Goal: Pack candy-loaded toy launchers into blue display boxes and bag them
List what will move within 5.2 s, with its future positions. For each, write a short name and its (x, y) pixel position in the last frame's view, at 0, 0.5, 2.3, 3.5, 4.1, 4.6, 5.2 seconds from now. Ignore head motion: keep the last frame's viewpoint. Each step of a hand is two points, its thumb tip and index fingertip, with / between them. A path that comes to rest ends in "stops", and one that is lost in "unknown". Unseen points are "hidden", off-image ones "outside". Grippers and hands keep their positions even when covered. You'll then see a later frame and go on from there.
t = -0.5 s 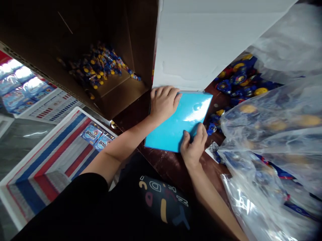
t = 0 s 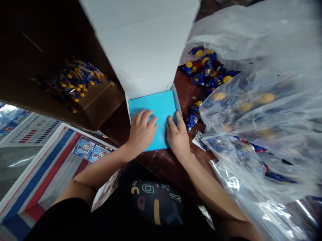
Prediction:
blue cardboard insert: (153, 119) (149, 115) (153, 111) stops
red toy launcher: hidden hidden hidden (207, 110) (165, 127) (162, 129) (161, 92)
yellow-capped candy tube: hidden hidden hidden hidden (144, 131) (147, 130) (144, 94)
left hand: (158, 125)/(159, 117) (148, 145)/(160, 137) (143, 148)/(151, 139) (121, 95)/(120, 94) (149, 134)/(148, 138) (147, 134)/(150, 122) (162, 140)/(166, 127)
right hand: (167, 124)/(167, 116) (144, 110)/(143, 101) unknown

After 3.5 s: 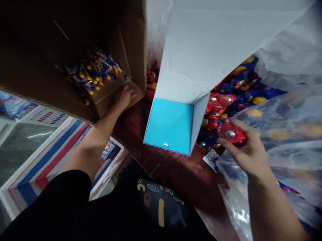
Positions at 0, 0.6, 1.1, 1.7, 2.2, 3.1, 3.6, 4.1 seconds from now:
red toy launcher: (231, 133) (184, 147) (178, 145) (185, 104) (165, 99) stops
red toy launcher: hidden hidden hidden hidden hidden hidden (249, 110) (200, 135)
yellow-capped candy tube: hidden (158, 143) (162, 143) (166, 104) (160, 106) hidden hidden hidden
left hand: (137, 95)/(136, 94) (163, 148)/(160, 150) (160, 146)/(165, 133) (172, 152)/(179, 140) (180, 150)/(191, 144) (102, 101)/(94, 97) (106, 96)/(100, 88) (124, 94)/(124, 86)
right hand: (219, 139)/(231, 120) (174, 153)/(173, 145) (170, 141)/(169, 137) (174, 112)/(177, 98) (160, 107)/(159, 93) (207, 116)/(218, 111) (244, 107)/(248, 102) (191, 140)/(190, 128)

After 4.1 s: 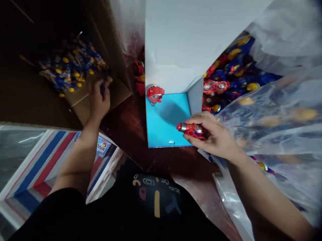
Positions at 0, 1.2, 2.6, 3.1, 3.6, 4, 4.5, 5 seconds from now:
red toy launcher: (194, 130) (173, 144) (159, 109) stops
red toy launcher: hidden hidden hidden hidden (225, 121) (193, 154) (182, 147) (180, 142)
yellow-capped candy tube: (106, 85) (149, 145) hidden hidden hidden hidden hidden hidden
yellow-capped candy tube: hidden hidden hidden hidden (126, 119) (162, 150) (156, 145) (153, 146)
left hand: (110, 89)/(109, 80) (151, 143)/(152, 152) unknown
right hand: (185, 136)/(184, 124) (185, 148)/(175, 147) (202, 107)/(209, 87) (207, 125)/(209, 113) (228, 123)/(227, 107) (181, 155)/(180, 150) (179, 162)/(177, 133) (181, 148)/(183, 125)

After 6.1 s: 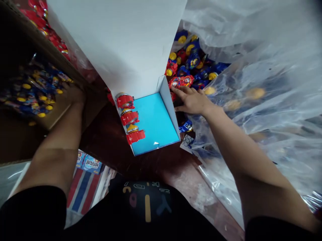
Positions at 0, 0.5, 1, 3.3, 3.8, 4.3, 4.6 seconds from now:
red toy launcher: hidden (192, 128) (158, 165) (138, 155) stops
red toy launcher: hidden hidden hidden (174, 88) (172, 97) (168, 120) (141, 141)
yellow-capped candy tube: hidden (97, 132) (136, 166) hidden hidden hidden hidden
yellow-capped candy tube: hidden hidden hidden hidden hidden (93, 121) (115, 149)
left hand: (85, 79)/(92, 90) (102, 131)/(104, 122) (139, 169)/(141, 159) (75, 89)/(67, 84) (60, 86)/(51, 84) (96, 123)/(97, 111) (120, 155)/(128, 147)
right hand: (171, 106)/(170, 86) (184, 142)/(182, 118) (152, 176)/(152, 158) (170, 93)/(173, 79) unknown

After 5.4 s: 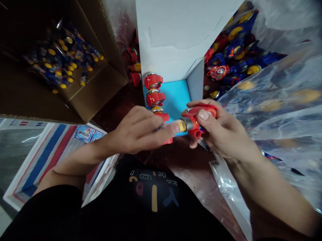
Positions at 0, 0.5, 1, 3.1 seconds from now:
red toy launcher: (199, 119) (221, 76) (183, 78) (202, 125)
yellow-capped candy tube: (174, 127) (196, 83) (172, 86) hidden
left hand: (163, 133)/(175, 131) (166, 139)/(175, 132) (166, 138)/(176, 132) (145, 100)/(134, 90)
right hand: (190, 114)/(188, 107) (204, 84)/(217, 58) (173, 87)/(175, 66) (201, 109)/(208, 72)

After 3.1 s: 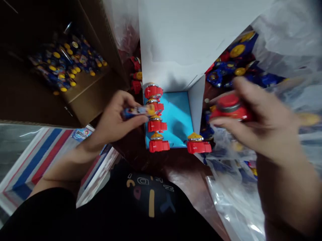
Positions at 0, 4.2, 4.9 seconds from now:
red toy launcher: (231, 108) (198, 126) (198, 126)
yellow-capped candy tube: hidden (116, 109) (165, 188)
left hand: (142, 115)/(132, 103) (120, 116)/(118, 104) (172, 195)/(163, 192)
right hand: (198, 129)/(206, 93) (223, 139)/(229, 121) (210, 199)/(229, 194)

